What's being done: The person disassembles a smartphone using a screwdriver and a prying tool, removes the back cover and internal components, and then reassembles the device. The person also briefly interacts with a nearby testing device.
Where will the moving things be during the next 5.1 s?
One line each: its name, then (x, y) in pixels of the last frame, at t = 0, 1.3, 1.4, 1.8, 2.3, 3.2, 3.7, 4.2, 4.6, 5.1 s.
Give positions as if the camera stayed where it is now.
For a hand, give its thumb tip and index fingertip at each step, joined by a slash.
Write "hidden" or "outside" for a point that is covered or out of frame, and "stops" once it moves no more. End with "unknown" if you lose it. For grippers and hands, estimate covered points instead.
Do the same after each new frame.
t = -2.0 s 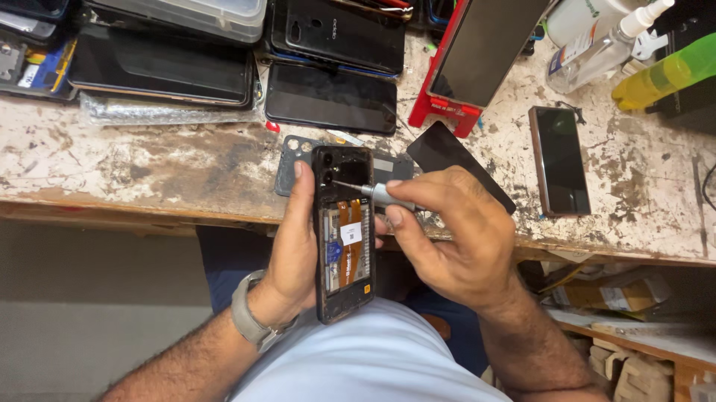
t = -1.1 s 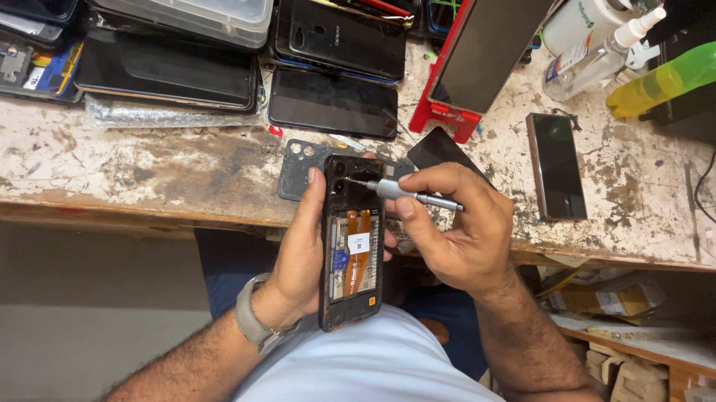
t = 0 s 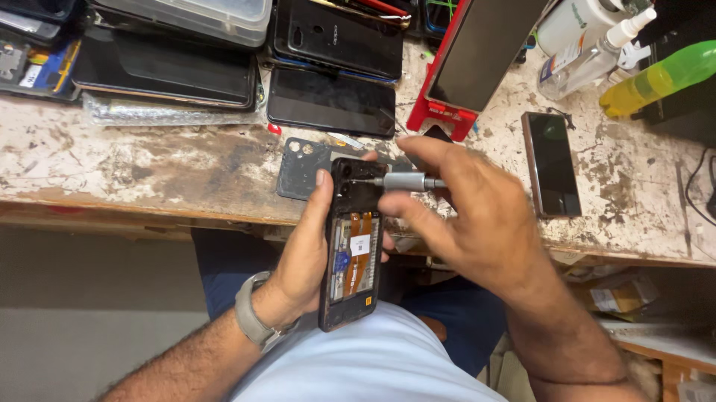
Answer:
black smartphone with exposed battery: (352, 243) (346, 239) (348, 240) (351, 238) (349, 239) (350, 237) (346, 239) (353, 241) (352, 252) (353, 261)
silver precision screwdriver: (407, 181) (399, 176) (387, 181) (406, 179) (398, 181) (380, 201) (394, 191) (448, 140) (351, 230) (345, 248)
left hand: (315, 175)/(374, 159) (306, 170)/(367, 155) (308, 172)/(368, 156) (311, 169)/(373, 155) (308, 169)/(383, 186) (303, 171)/(377, 175) (302, 171)/(382, 186) (309, 174)/(382, 184) (319, 173)/(372, 193) (317, 189)/(368, 201)
right hand: (388, 203)/(409, 145) (379, 201)/(408, 150) (397, 178)/(398, 159) (391, 191)/(418, 155) (402, 190)/(406, 172) (387, 215)/(395, 198) (402, 200)/(412, 188) (401, 160)/(420, 129) (351, 211)/(329, 183) (347, 227)/(341, 210)

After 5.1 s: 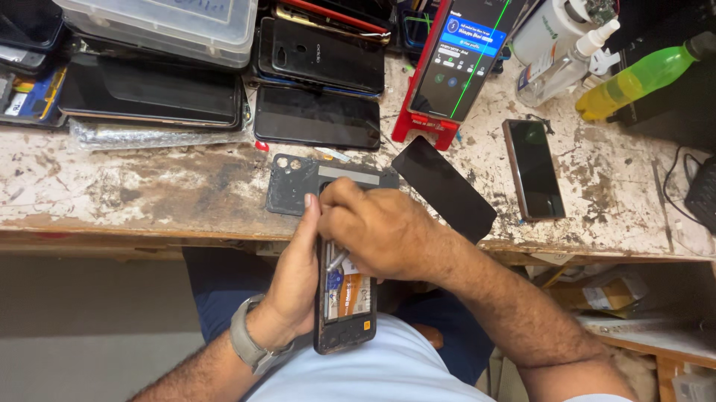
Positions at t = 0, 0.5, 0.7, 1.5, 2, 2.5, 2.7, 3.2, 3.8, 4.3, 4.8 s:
black smartphone with exposed battery: (346, 272) (308, 246) (315, 244) (332, 250) (331, 252) (335, 253) (335, 253) (337, 253) (332, 248) (334, 251) (338, 256)
silver precision screwdriver: (337, 260) (383, 196) (394, 176) (402, 185) (392, 192) (387, 192) (390, 193) (397, 194) (402, 189) (404, 194) (389, 194)
left hand: (307, 203)/(358, 212) (240, 188)/(326, 178) (252, 186)/(333, 178) (284, 188)/(346, 161) (290, 192)/(345, 162) (298, 191)/(353, 165) (299, 191)/(352, 166) (299, 190)/(352, 164) (294, 190)/(344, 162) (288, 190)/(359, 185) (297, 190)/(373, 195)
right hand: (339, 240)/(331, 223) (372, 198)/(370, 181) (380, 183)/(377, 178) (399, 199)/(429, 175) (390, 195)/(404, 184) (394, 216)/(387, 195) (398, 191)/(392, 172) (409, 191)/(409, 170) (393, 208)/(405, 177) (398, 201)/(399, 186) (391, 204)/(398, 189)

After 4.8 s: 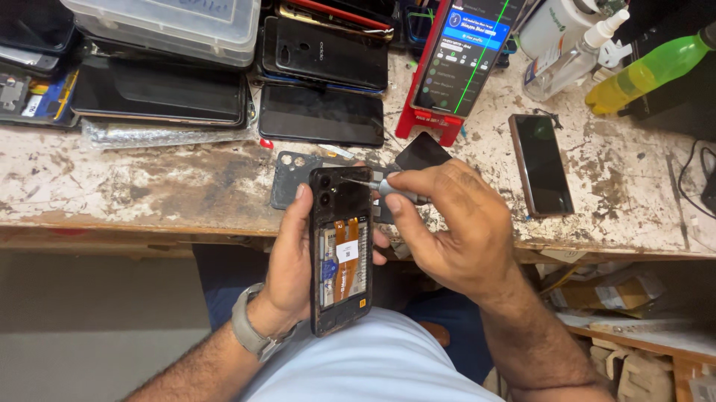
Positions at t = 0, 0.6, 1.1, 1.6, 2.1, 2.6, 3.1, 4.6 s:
silver precision screwdriver: (390, 188) (401, 187) (399, 186) (402, 185) (392, 185) (408, 184) (393, 185) (389, 188)
left hand: (300, 185)/(376, 190) (309, 190)/(363, 167) (309, 188)/(362, 166) (308, 186)/(362, 164) (296, 184)/(363, 179) (292, 188)/(362, 181) (305, 188)/(360, 164) (312, 185)/(357, 161)
right hand: (393, 198)/(399, 183) (390, 209)/(399, 170) (401, 179)/(397, 151) (390, 196)/(414, 162) (391, 198)/(397, 181) (402, 188)/(402, 175) (393, 196)/(401, 181) (388, 206)/(392, 179)

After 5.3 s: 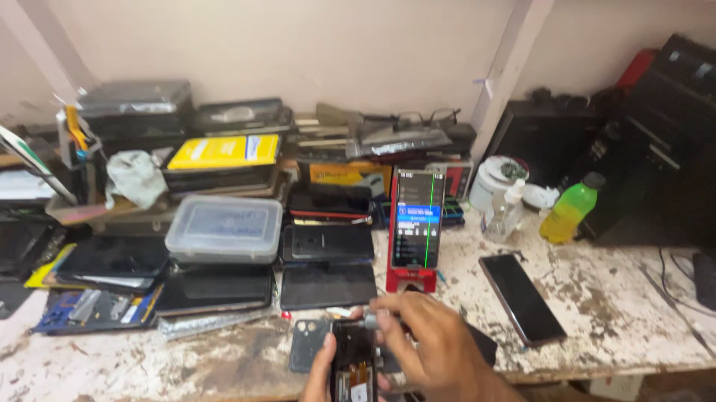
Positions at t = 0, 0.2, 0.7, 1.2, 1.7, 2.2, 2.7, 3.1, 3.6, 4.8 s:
black smartphone with exposed battery: (354, 374) (356, 377) (339, 283) (325, 278) (327, 285) (321, 279) (316, 274) (287, 281) (280, 288) (277, 280)
silver precision screwdriver: (373, 320) (384, 323) (377, 214) (367, 215) (362, 218) (405, 231) (461, 206) (455, 201) stops
thin metal prying blade: (338, 312) (338, 312) (338, 312) (338, 312) (338, 312) (338, 312) (338, 312) (338, 312) (335, 202) hidden
left hand: (324, 334)/(356, 312) (328, 335)/(360, 312) (310, 225)/(349, 204) (290, 225)/(338, 209) (293, 230)/(348, 224) (281, 227)/(340, 219) (265, 225)/(327, 227) (269, 245)/(286, 231) (262, 246)/(280, 250) (259, 240)/(281, 244)
right hand: (381, 322)/(379, 305) (382, 336)/(386, 308) (374, 226)/(380, 204) (373, 228)/(373, 215) (371, 230)/(370, 216) (403, 235)/(402, 225) (455, 207)/(467, 202) (348, 207)/(351, 198) (330, 207)/(328, 197) (338, 202)/(342, 193)

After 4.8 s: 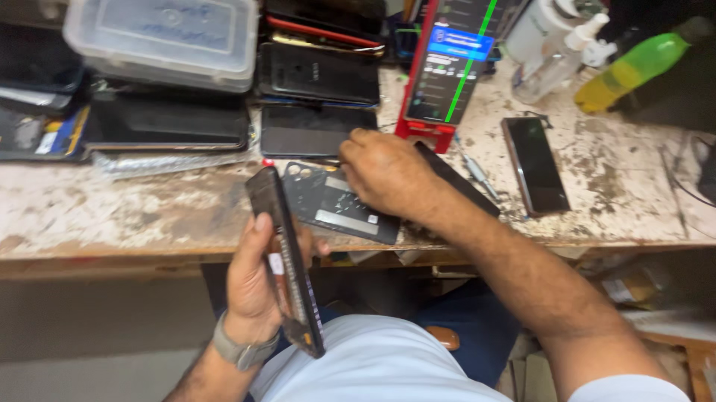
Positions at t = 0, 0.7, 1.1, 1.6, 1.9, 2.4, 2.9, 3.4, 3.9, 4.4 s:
black smartphone with exposed battery: (285, 261) (282, 243) (276, 237) (272, 240) (273, 242) (270, 241) (271, 246) (270, 246) (272, 246) (280, 246)
left hand: (262, 216)/(287, 219) (253, 205)/(274, 203) (244, 195)/(274, 219) (240, 196)/(270, 222) (241, 198)/(271, 224) (238, 200)/(268, 223) (237, 201)/(268, 225) (237, 202)/(265, 227) (241, 203)/(274, 227) (253, 204)/(272, 215)
right hand: (346, 169)/(351, 159) (482, 126)/(481, 114) (479, 104)/(482, 97) (470, 140)/(470, 132) (446, 172)/(446, 163) (430, 169)/(430, 160) (459, 137)/(467, 135) (429, 169)/(429, 161) (453, 182)/(452, 171) (438, 178)/(436, 166)

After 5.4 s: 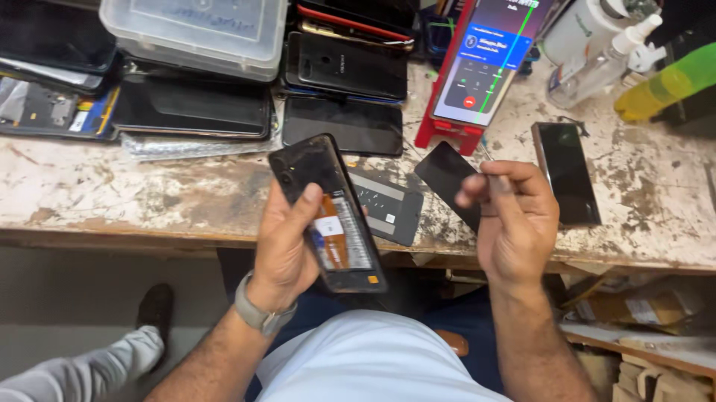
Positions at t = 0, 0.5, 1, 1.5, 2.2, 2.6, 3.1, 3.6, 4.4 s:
black smartphone with exposed battery: (327, 216) (336, 243) (339, 244) (337, 238) (328, 252) (351, 255) (358, 253) (350, 232) (346, 230)
thin metal prying blade: (481, 173) (370, 201) (356, 199) (362, 200) (365, 198) (374, 202) (386, 207) (386, 177) (382, 170)
left hand: (315, 187)/(318, 161) (323, 207)/(336, 179) (329, 211)/(334, 184) (338, 216)/(330, 188) (328, 230)/(319, 204) (346, 223)/(340, 183) (358, 211)/(374, 187) (357, 207)/(350, 176) (352, 201)/(347, 175)
right hand: (502, 180)/(490, 174) (390, 210)/(383, 194) (366, 212)/(367, 198) (373, 210)/(372, 197) (375, 203)/(370, 189) (395, 195)/(387, 184) (397, 202)/(393, 197) (394, 181)/(394, 164) (388, 172)/(387, 164)

